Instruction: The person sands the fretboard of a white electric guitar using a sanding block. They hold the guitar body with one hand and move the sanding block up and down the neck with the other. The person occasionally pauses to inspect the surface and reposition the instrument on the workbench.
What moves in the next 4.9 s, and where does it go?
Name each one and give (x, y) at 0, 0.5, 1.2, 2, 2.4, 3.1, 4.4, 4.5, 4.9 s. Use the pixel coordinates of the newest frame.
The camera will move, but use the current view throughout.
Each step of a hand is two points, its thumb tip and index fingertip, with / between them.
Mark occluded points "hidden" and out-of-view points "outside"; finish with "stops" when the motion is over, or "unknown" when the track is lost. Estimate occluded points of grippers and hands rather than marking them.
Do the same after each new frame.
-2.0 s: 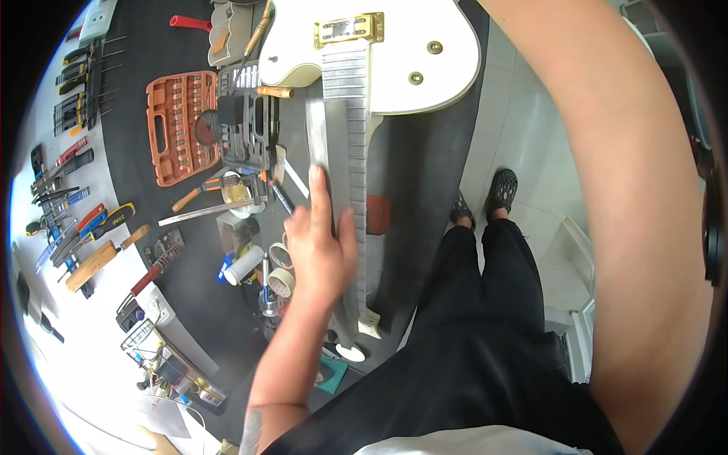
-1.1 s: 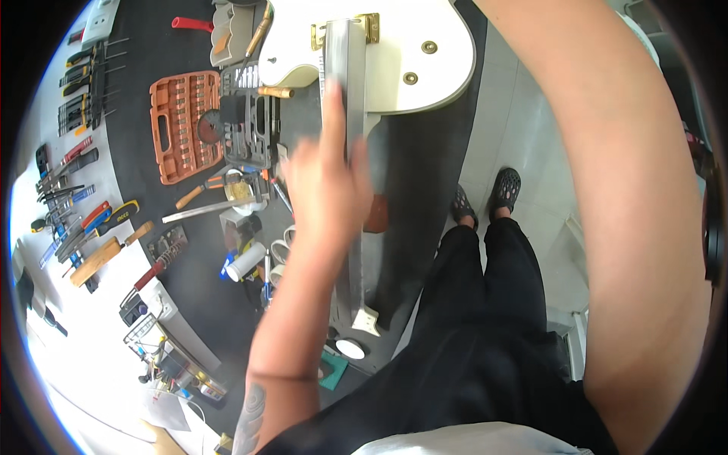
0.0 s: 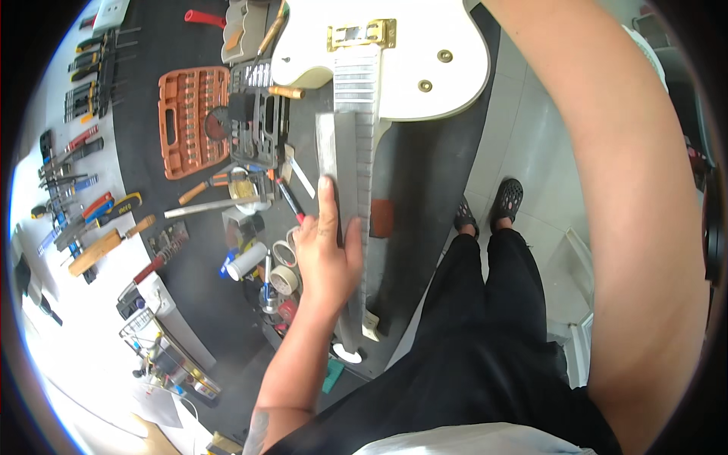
long metal sanding block: (341, 237) (325, 185) (329, 223) (332, 203) (324, 184) (326, 192) (334, 125) (330, 112) (340, 111)
left hand: (351, 210)/(319, 155) (335, 158)/(302, 102) (337, 211)/(312, 162) (339, 194)/(314, 140) (334, 171)/(304, 116) (338, 169)/(303, 115) (349, 102)/(314, 43) (345, 105)/(309, 47) (353, 101)/(319, 43)

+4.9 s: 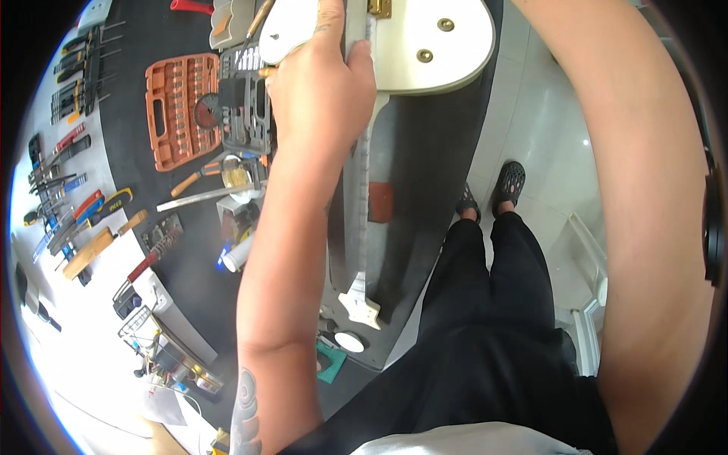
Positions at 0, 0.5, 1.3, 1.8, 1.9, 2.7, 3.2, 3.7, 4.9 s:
white electric guitar: (371, 52) (377, 49) (370, 52) (375, 49) (372, 51) (404, 44) (429, 29) (420, 24) (364, 49)
long metal sanding block: (348, 82) (366, 129) (341, 101) (332, 149) (333, 212) (294, 248) (322, 216) (339, 208) (333, 234)
left hand: (363, 71)/(328, 12) (378, 116)/(352, 49) (355, 78)/(321, 18) (343, 130)/(311, 73) (343, 181)/(313, 127) (304, 240)/(274, 209) (336, 214)/(316, 178) (352, 201)/(330, 166) (271, 319)/(246, 306)

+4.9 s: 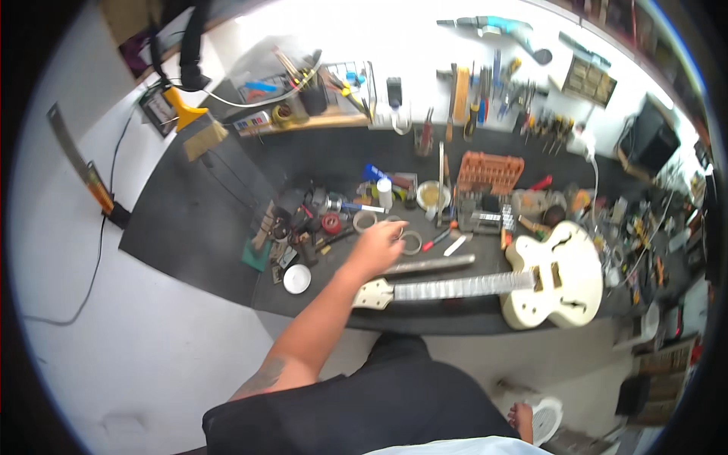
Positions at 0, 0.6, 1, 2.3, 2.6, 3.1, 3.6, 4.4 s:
yellow paintbrush: (195, 123) (208, 135) (132, 173) (505, 260) (376, 278) (385, 290) (354, 396) (386, 353)
left hand: (400, 243)/(404, 222) (190, 104)/(184, 117) (122, 144)/(130, 147) (510, 265)/(499, 258) (385, 271)/(377, 269) (390, 285)/(380, 281) (355, 386)/(349, 389) (396, 351)/(391, 345)
right hand: (516, 404)/(513, 404) (512, 390)/(514, 386) (529, 379)/(527, 384) (571, 366)/(569, 368) (569, 358)/(565, 358) (574, 353)/(572, 356) (563, 358)/(561, 359) (528, 342)/(527, 342)

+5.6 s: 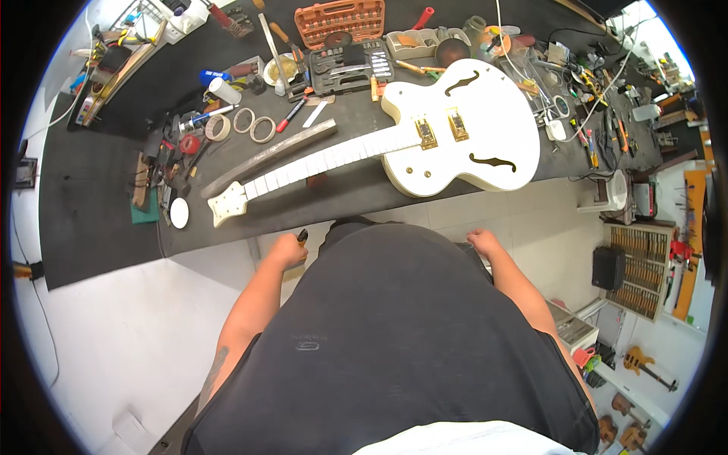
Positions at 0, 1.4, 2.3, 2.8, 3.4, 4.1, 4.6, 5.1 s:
white electric guitar: (405, 136) (405, 136) (405, 136) (408, 141) (410, 146) (408, 154) stops
long metal sanding block: (268, 155) (268, 155) (333, 147) (348, 152) (348, 153) (352, 154) (360, 149) (367, 141)
yellow paintbrush: (296, 257) (211, 147) (237, 173) stops
left hand: (304, 253)/(296, 250) (256, 141)/(252, 128) (318, 155)/(348, 120) (342, 154)/(372, 120) (350, 153)/(383, 126) (350, 161)/(385, 136) (370, 148)/(407, 128) (389, 137)/(415, 113)
right hand: (468, 236)/(469, 235) (408, 287)/(410, 285) (409, 255)/(413, 252) (417, 187)/(409, 188) (405, 174)/(410, 173) (403, 185)/(413, 186) (405, 180)/(411, 185) (398, 172)/(406, 181)

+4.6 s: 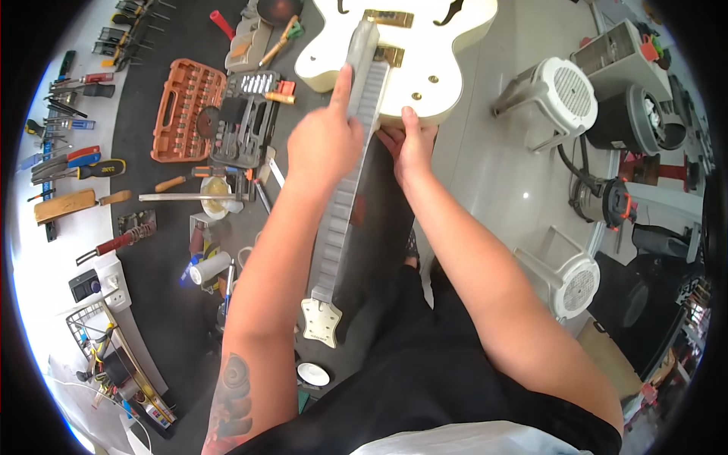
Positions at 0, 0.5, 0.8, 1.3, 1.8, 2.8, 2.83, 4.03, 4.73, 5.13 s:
long metal sanding block: (341, 134) (327, 122) (324, 181) (326, 151) (321, 126) (328, 133) (333, 155) (345, 108) (344, 216) (333, 193)
left hand: (348, 125)/(342, 69) (344, 97)/(328, 54) (332, 170)/(321, 118) (340, 134)/(329, 82) (340, 96)/(326, 54) (342, 120)/(331, 66) (341, 142)/(331, 88) (366, 86)/(357, 40) (351, 180)/(347, 128) (343, 162)/(335, 112)
right hand: (407, 104)/(416, 105) (394, 106)/(408, 108) (398, 107)/(419, 110) (392, 106)/(411, 109) (388, 103)/(404, 104) (386, 106)/(404, 108) (389, 105)/(407, 107) (383, 103)/(398, 111) (394, 102)/(413, 107) (393, 103)/(410, 104)

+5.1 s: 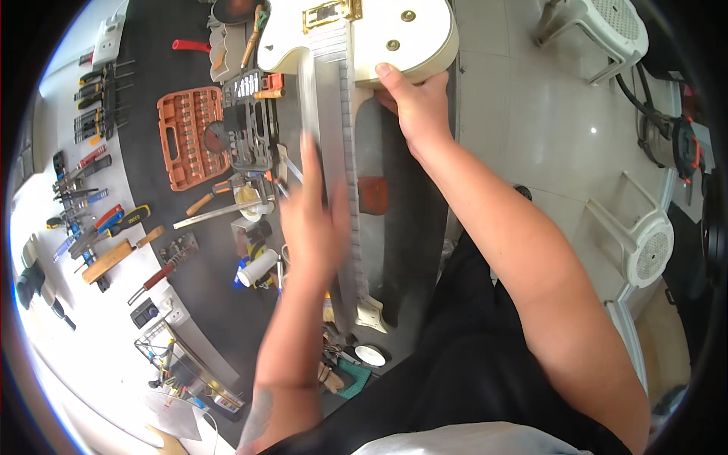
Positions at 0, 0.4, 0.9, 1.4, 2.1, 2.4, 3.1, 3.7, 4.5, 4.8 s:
long metal sanding block: (328, 199) (315, 156) (319, 198) (320, 224) (299, 118) (314, 180) (300, 120) (318, 229) (314, 180) (299, 112)
left hand: (332, 160)/(298, 109) (321, 134)/(286, 83) (324, 169)/(288, 117) (327, 187)/(290, 139) (306, 97)/(270, 52) (316, 160)/(278, 111) (308, 86)/(272, 39) (323, 194)/(289, 149) (321, 147)/(287, 98) (310, 73)/(273, 31)
right hand: (374, 67)/(407, 57) (370, 65)/(400, 59) (374, 65)/(405, 56) (377, 58)/(400, 55) (368, 68)/(382, 61) (373, 68)/(394, 58) (366, 70)/(381, 63) (371, 70)/(402, 57) (367, 69)/(399, 60) (361, 70)/(393, 68)

